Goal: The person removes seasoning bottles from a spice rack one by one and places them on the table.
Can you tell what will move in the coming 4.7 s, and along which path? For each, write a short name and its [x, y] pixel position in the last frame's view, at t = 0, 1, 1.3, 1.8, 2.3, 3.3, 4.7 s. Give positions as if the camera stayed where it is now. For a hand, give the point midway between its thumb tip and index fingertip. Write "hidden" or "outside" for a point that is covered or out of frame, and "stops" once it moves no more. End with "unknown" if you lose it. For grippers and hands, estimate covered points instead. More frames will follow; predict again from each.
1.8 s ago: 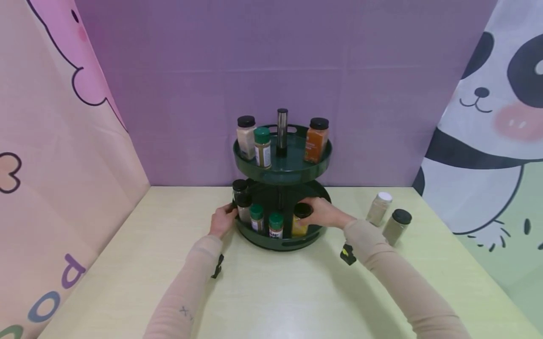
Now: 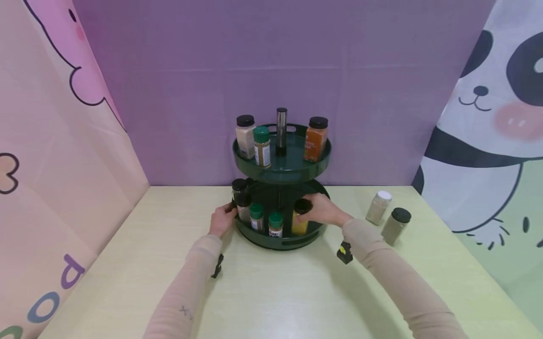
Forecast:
yellow spice jar with black lid: [300, 218] [306, 204] [309, 200] [314, 198] [323, 197] [347, 196] [365, 196]
right hand: [296, 212] [302, 198] [305, 194] [312, 191] [320, 191] [344, 190] [364, 189]

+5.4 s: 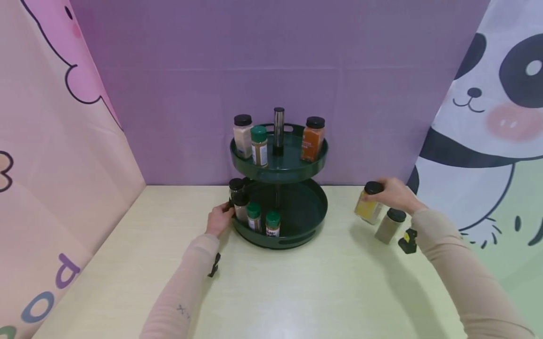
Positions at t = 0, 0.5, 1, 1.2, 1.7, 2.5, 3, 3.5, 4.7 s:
yellow spice jar with black lid: [368, 201] [369, 205] [367, 211] [367, 212] [364, 216] stops
right hand: [366, 193] [367, 199] [367, 204] [366, 206] [361, 210] [360, 213] [361, 213] [362, 214] [366, 214]

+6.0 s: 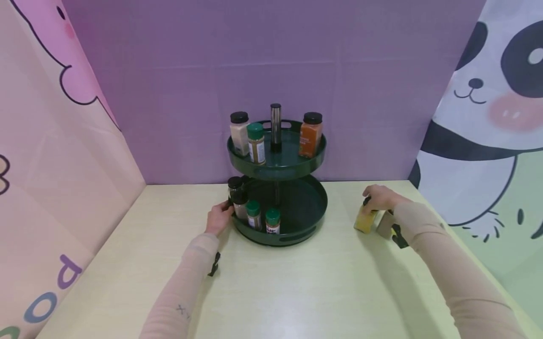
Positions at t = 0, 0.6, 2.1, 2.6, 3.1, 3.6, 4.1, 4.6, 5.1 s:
small green-capped bottle with red and white label: [272, 222] [272, 222] [272, 222] [273, 223] [273, 223] [273, 223] [276, 219] [285, 213] [305, 204]
right hand: [364, 203] [351, 189] [277, 212] [269, 218] [268, 219] [269, 219] [272, 213] [281, 205] [302, 196]

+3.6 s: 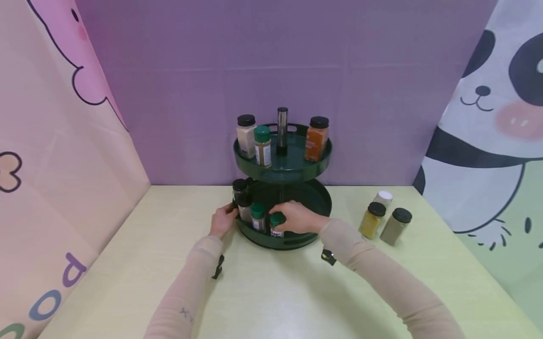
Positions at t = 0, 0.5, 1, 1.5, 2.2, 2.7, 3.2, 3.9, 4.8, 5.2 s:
small green-capped bottle with red and white label: [277, 225] [280, 222] [289, 216] [309, 207] [336, 203] [356, 214] [366, 221] [378, 234] [380, 241] [382, 242]
right hand: [273, 221] [276, 215] [286, 208] [307, 199] [334, 197] [355, 204] [365, 211] [376, 225] [377, 232] [380, 233]

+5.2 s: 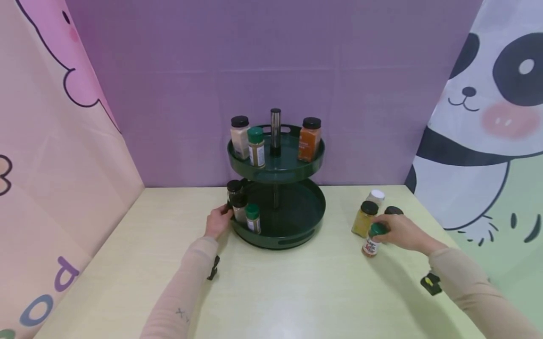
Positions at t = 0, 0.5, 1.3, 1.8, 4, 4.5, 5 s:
left hand: [232, 207] [232, 206] [224, 209] [220, 218] [227, 188] [235, 188] [236, 190]
right hand: [373, 231] [373, 231] [353, 202] [320, 190] [320, 204] stops

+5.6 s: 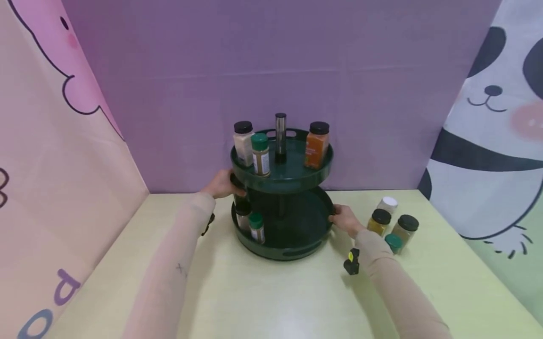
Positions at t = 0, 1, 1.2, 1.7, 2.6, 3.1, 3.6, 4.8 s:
green herb jar with black lid: [240, 191] [225, 187] [222, 186] [214, 187] [200, 186] [192, 187] [184, 188] [177, 198]
left hand: [246, 184] [229, 179] [226, 178] [218, 179] [203, 178] [195, 178] [188, 179] [180, 189]

